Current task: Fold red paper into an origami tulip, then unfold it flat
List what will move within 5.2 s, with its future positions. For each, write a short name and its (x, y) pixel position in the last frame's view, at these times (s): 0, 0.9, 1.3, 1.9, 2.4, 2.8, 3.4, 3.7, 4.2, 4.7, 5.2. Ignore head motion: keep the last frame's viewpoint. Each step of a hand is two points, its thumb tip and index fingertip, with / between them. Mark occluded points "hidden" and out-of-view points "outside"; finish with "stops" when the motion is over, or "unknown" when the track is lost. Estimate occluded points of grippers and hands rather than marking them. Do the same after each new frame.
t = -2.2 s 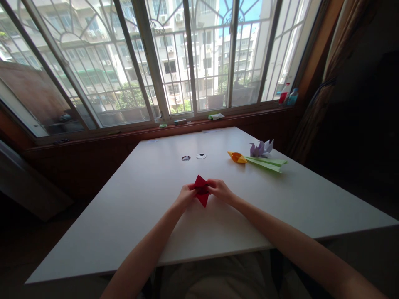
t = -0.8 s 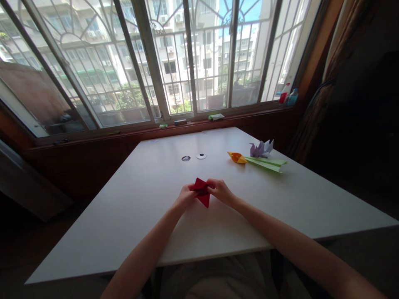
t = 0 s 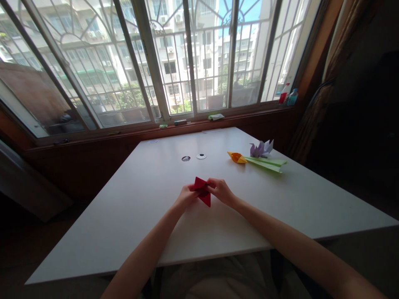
red origami paper: (203, 191) (203, 190) (201, 191) (203, 193) (203, 193) (203, 193) (201, 190) (196, 185) (193, 181) (193, 182) (202, 187)
left hand: (205, 191)/(206, 189) (204, 187)/(205, 187) (202, 187)/(205, 188) (202, 188)/(201, 188) (203, 190)/(203, 188) (203, 189)/(200, 188) (202, 187)/(201, 185) (196, 184)/(193, 183) (194, 186)/(189, 180) (193, 183)/(190, 179) (199, 184)/(199, 183)

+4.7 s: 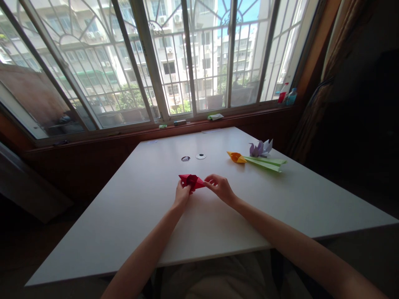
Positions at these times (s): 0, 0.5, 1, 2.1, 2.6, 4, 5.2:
red origami paper: (193, 182) (201, 187) (201, 186) (201, 185) (199, 185) (190, 181) (219, 161)
left hand: (193, 183)/(190, 179) (198, 184)/(198, 183) (197, 183)/(195, 185) (197, 183)/(197, 186) (197, 183)/(195, 182) (193, 183)/(192, 180) (193, 181)/(192, 180)
right hand: (205, 182)/(205, 182) (205, 183)/(208, 187) (207, 183)/(211, 188) (208, 184)/(211, 190) (206, 184)/(209, 190) (206, 185)/(207, 191) (229, 169)/(227, 172)

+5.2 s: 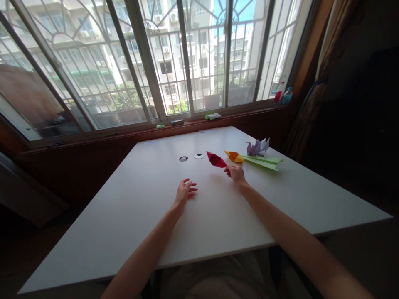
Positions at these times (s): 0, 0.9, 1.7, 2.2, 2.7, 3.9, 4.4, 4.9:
red origami paper: (216, 160) (230, 160) stops
left hand: (191, 182)/(190, 180) (190, 184)/(189, 191) (196, 185)/(193, 177) stops
right hand: (227, 169)/(225, 172) (242, 163)/(237, 167) (197, 187)/(197, 174) unknown

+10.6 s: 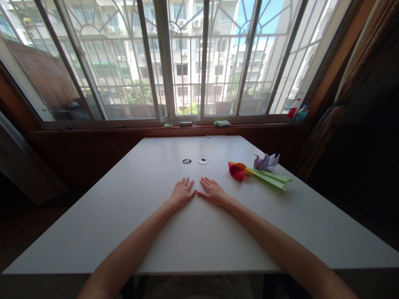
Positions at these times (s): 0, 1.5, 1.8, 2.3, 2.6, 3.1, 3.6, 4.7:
red origami paper: (236, 171) (236, 171) (236, 171) (236, 171) (236, 171) (233, 171) (200, 180) (198, 179)

